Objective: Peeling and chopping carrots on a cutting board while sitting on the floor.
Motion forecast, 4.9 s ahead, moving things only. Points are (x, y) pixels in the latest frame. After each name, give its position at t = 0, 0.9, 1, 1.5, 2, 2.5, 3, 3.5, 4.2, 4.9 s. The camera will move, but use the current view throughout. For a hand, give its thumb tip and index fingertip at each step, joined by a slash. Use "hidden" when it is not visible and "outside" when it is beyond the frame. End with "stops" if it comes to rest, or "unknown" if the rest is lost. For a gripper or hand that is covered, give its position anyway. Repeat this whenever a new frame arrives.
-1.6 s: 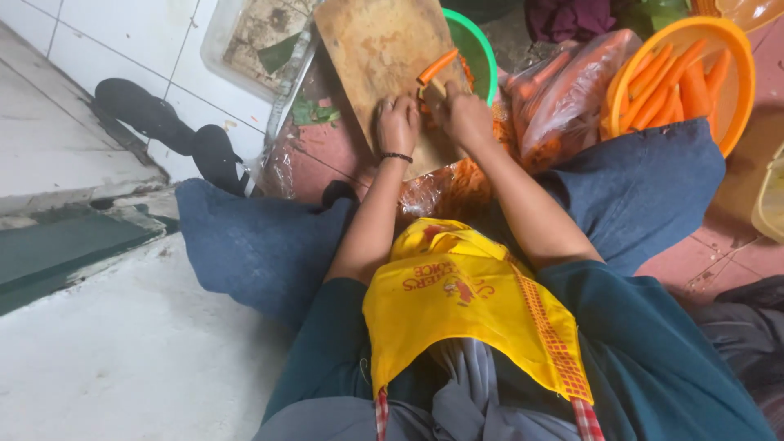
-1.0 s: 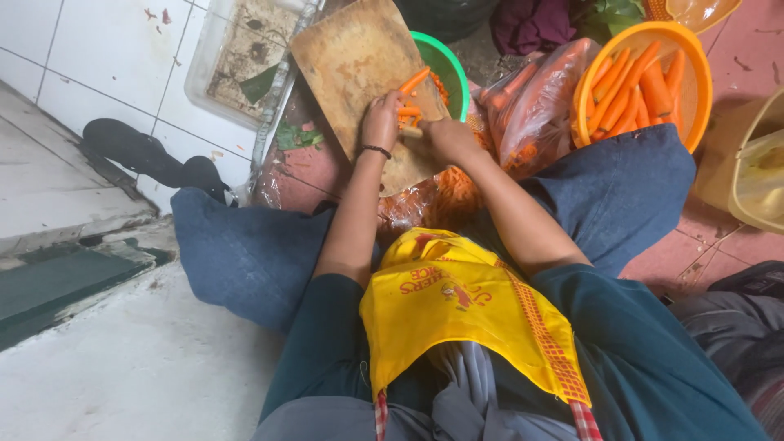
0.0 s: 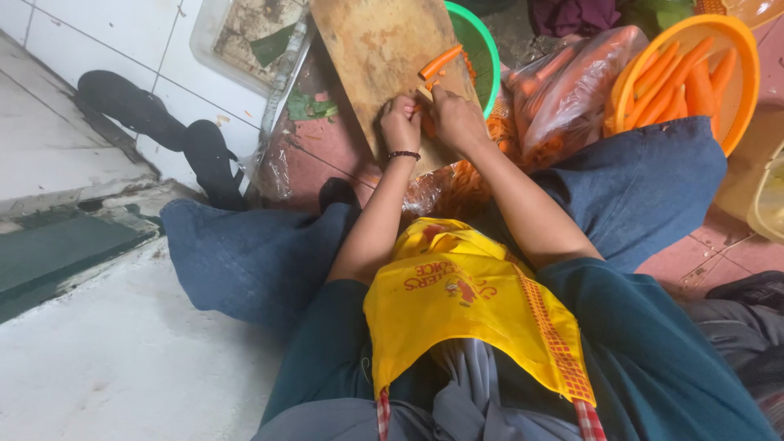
crinkle cutter with wooden handle: (426, 97) (429, 97) (438, 89) (437, 96) (424, 100) (417, 108) (415, 108) (416, 95) (409, 96) (410, 106)
short thick carrot piece: (423, 119) (421, 115) (420, 112) (410, 117) (411, 119) (409, 117) (406, 116) (404, 115) hidden hidden
left hand: (418, 111)/(413, 104) (415, 110)/(412, 105) (412, 115)/(412, 102) (408, 124)/(406, 109) (409, 127)/(415, 111) (406, 128)/(413, 113) (407, 123)/(410, 113) (405, 118)/(407, 110) (402, 116)/(406, 111) (401, 116)/(403, 116)
right hand: (432, 109)/(440, 100) (430, 112)/(439, 101) (436, 107)/(445, 94) (438, 110)/(447, 102) (429, 112)/(437, 106) (432, 119)/(432, 113) (424, 115)/(432, 108) (428, 109)/(430, 100) (418, 114)/(423, 104) (418, 118)/(424, 109)

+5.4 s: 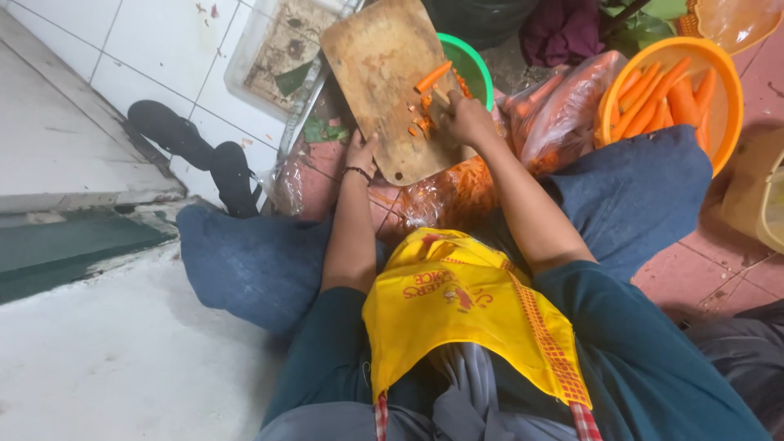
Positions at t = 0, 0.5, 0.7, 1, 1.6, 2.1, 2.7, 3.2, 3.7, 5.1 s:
wooden cutting board: (392, 88) (387, 112) (390, 114) (392, 117) (383, 127) stops
crinkle cutter with wooden handle: (440, 100) (421, 163) (415, 157) (413, 160) (413, 151) (398, 143) (433, 139) (430, 100) (415, 124) (418, 128)
slender carrot piece: (434, 76) (434, 76) (434, 76) (434, 76) (425, 112) (356, 123) (387, 149) (411, 150) (412, 143) (407, 150)
diced carrot pieces: (421, 120) (421, 120) (433, 128) (435, 129) (421, 132) (431, 119) (430, 102) stops
left hand: (376, 131)/(360, 123) (387, 165)/(373, 148) (381, 161)/(358, 143) (383, 167)/(359, 147) (399, 125)/(398, 108) (353, 125)/(348, 114) (386, 142)/(379, 133) (409, 140)/(405, 134) (411, 136)/(408, 132) (405, 148)/(404, 122)
right hand: (442, 116)/(450, 103) (432, 168)/(428, 156) (425, 164)/(421, 153) (425, 163)/(415, 153) (427, 155)/(422, 149) (407, 149)/(410, 138) (442, 140)/(443, 131) (436, 112)/(446, 103) (421, 135)/(427, 124) (425, 139)/(428, 126)

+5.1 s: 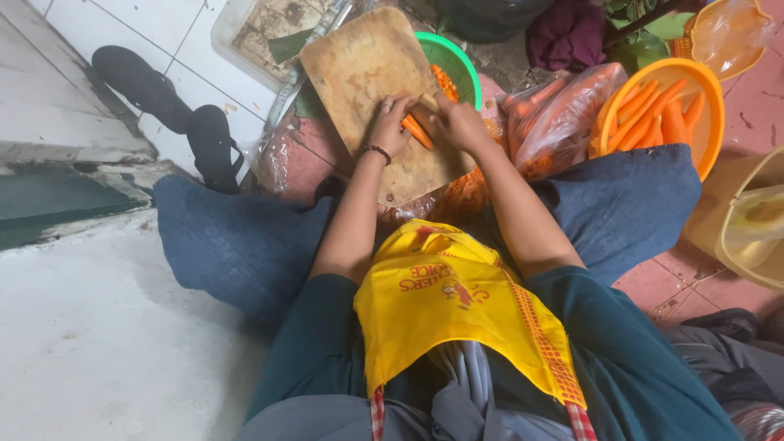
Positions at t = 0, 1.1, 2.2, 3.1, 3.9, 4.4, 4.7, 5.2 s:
crinkle cutter with wooden handle: (426, 108) (425, 116) (452, 91) (424, 99) (414, 105) (416, 103) (410, 102) (422, 99)
slender carrot piece: (415, 130) (415, 126) (410, 117) (412, 119) (405, 120) (402, 121) (401, 119) (405, 112)
left hand: (407, 127)/(410, 99) (403, 129)/(409, 117) (401, 123)/(396, 115) (407, 127)/(415, 110) (403, 125)/(409, 111) stops
right hand: (432, 121)/(437, 107) (433, 123)/(437, 119) (455, 101)/(463, 92) (436, 113)/(438, 102) (428, 120)/(428, 107) (426, 116)/(426, 110) (421, 113)/(423, 104) (430, 109)/(439, 103)

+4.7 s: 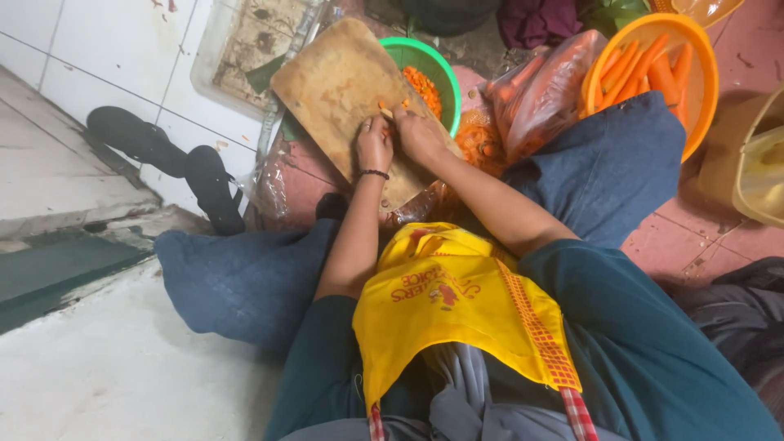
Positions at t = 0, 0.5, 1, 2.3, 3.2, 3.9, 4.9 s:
crinkle cutter with wooden handle: (388, 116) (401, 110) (402, 107) (395, 104) (427, 83) (454, 112) hidden
diced carrot pieces: hidden hidden hidden hidden (398, 110) (421, 69) (432, 74)
left hand: (386, 133)/(385, 125) (389, 129)/(389, 120) (394, 130)/(390, 121) (382, 137)/(379, 127) (402, 137)/(369, 107) (436, 62)/(415, 31) (330, 121)/(296, 124)
right hand: (401, 125)/(402, 116) (410, 119)/(418, 111) (408, 120)/(414, 112) (391, 112)/(409, 109) (422, 97)/(433, 86) (457, 117)/(464, 108) (422, 90)/(421, 92)

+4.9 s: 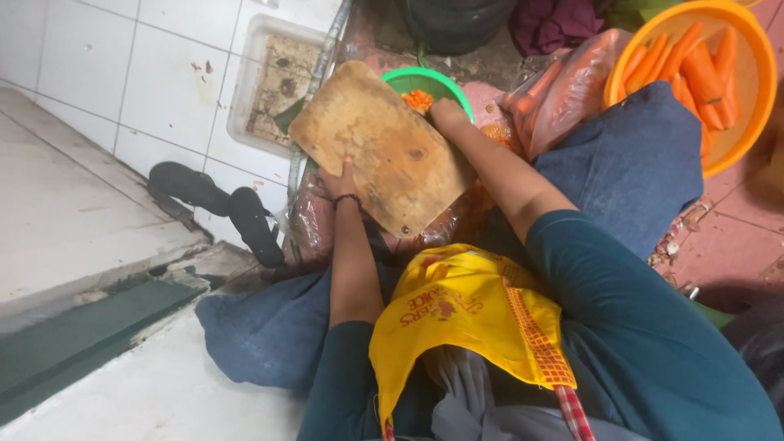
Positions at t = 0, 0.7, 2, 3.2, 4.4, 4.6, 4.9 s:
crinkle cutter with wooden handle: hidden (606, 60) (432, 126) (488, 105) (385, 145) (387, 146) (388, 139)
long peeled carrot: hidden hidden (397, 161) (390, 143) (391, 159) stops
left hand: (350, 159)/(319, 166) (357, 160)/(331, 159) (414, 157)/(408, 139) (400, 171)/(398, 161) (396, 164)/(390, 155) stops
right hand: (434, 116)/(433, 117) (613, 58)/(627, 52) (443, 136)/(447, 132) (475, 104)/(497, 100) (402, 153)/(398, 142) stops

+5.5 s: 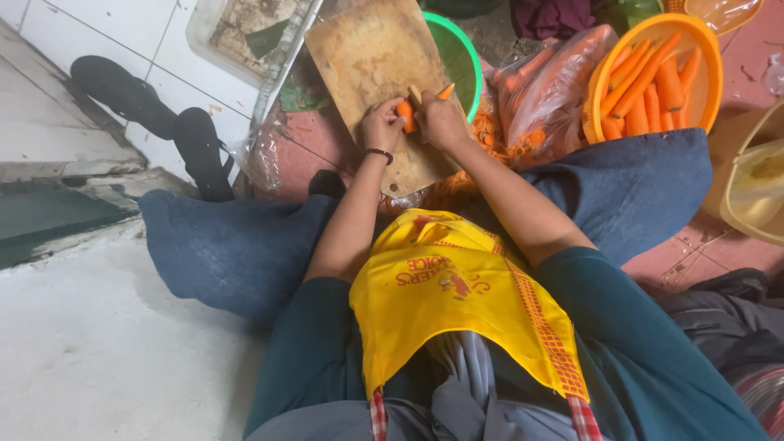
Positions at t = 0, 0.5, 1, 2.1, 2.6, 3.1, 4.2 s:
long peeled carrot: (404, 115) (414, 117) hidden (421, 124) (418, 117) hidden (401, 112)

